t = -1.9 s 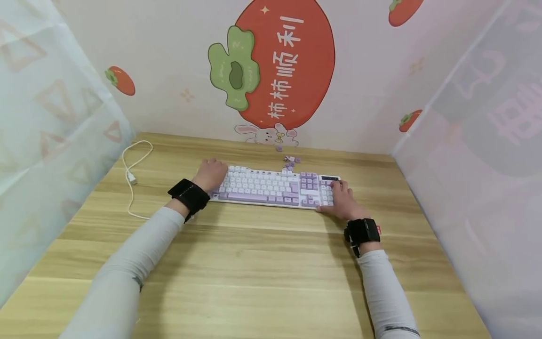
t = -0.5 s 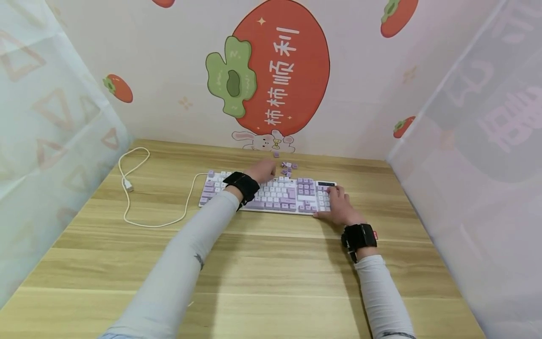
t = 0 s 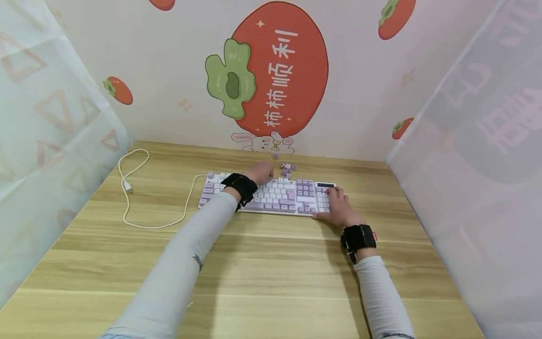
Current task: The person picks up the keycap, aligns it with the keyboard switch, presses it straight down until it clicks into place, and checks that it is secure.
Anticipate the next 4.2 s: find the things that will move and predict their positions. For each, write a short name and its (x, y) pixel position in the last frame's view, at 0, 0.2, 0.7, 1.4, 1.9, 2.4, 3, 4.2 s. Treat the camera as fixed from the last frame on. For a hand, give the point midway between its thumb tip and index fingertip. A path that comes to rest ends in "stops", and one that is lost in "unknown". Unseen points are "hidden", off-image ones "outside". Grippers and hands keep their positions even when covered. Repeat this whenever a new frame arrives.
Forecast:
white keycap: hidden hidden (271, 175) (273, 165) (269, 163) (264, 166) (290, 177) (292, 180)
left hand: (263, 177) (264, 177) (264, 178) (273, 164) (271, 166) (265, 167) (288, 175) (290, 180)

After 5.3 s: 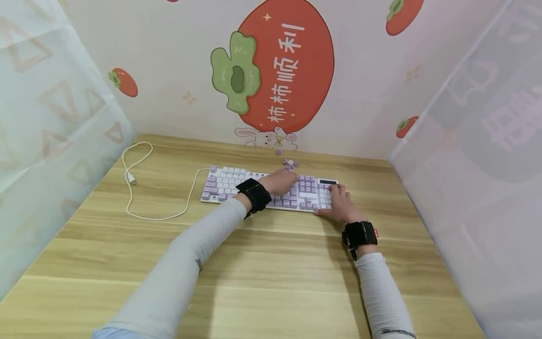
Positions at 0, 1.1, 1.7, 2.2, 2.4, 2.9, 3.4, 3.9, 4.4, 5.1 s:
purple keycap: hidden hidden hidden hidden (289, 169) (287, 166) (283, 163) (244, 164) (212, 171) (209, 175)
left hand: (291, 182) (278, 175) (287, 174) (289, 173) (286, 175) (287, 165) (280, 163) (243, 164) (212, 169) (207, 175)

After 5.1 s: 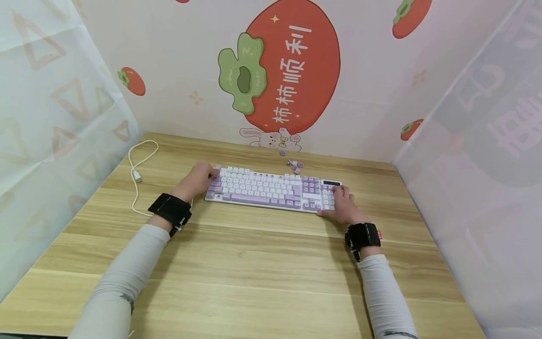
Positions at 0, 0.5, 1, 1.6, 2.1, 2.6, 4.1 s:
left hand: (212, 174) (213, 173) (212, 173) (212, 174) (213, 180) (215, 174) (277, 162)

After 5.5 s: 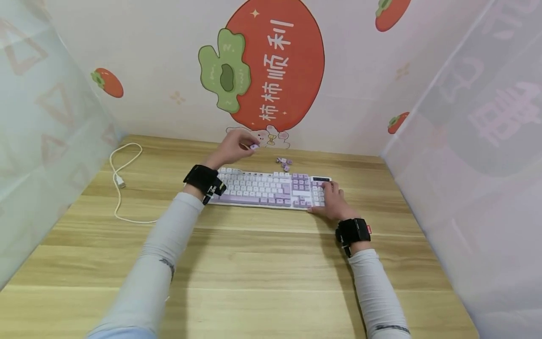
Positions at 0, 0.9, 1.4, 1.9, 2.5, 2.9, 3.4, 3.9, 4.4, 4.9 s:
purple keycap: (254, 147) (207, 191) (203, 196) (205, 195) (204, 198) (205, 198) (204, 198) hidden hidden hidden
left hand: (253, 149) (206, 194) (202, 199) (202, 196) (202, 200) (198, 201) (197, 201) (198, 202) (246, 178) (271, 165)

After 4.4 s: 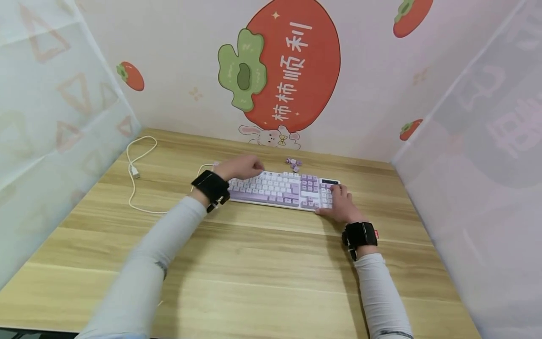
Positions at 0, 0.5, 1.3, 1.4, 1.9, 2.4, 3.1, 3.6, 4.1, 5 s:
purple keycap: hidden hidden hidden hidden hidden hidden (288, 163) (285, 161) (277, 164) (268, 169)
left hand: (256, 175) (281, 165) (288, 169) (290, 170) (281, 169) (285, 172) (280, 167) (283, 162) (275, 166) (267, 172)

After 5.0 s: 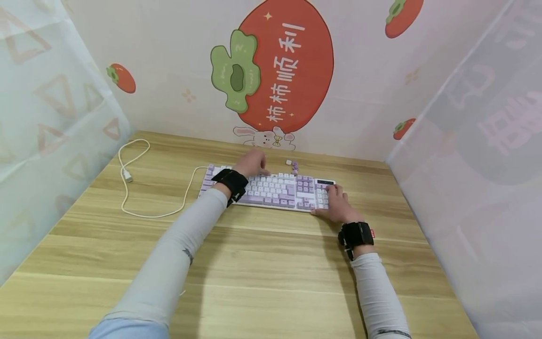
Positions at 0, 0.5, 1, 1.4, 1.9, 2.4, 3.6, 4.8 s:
purple keycap: (263, 170) (252, 171) stops
left hand: (262, 173) (250, 172) (249, 174) (250, 173) (250, 173) (248, 172) (242, 170) (243, 168)

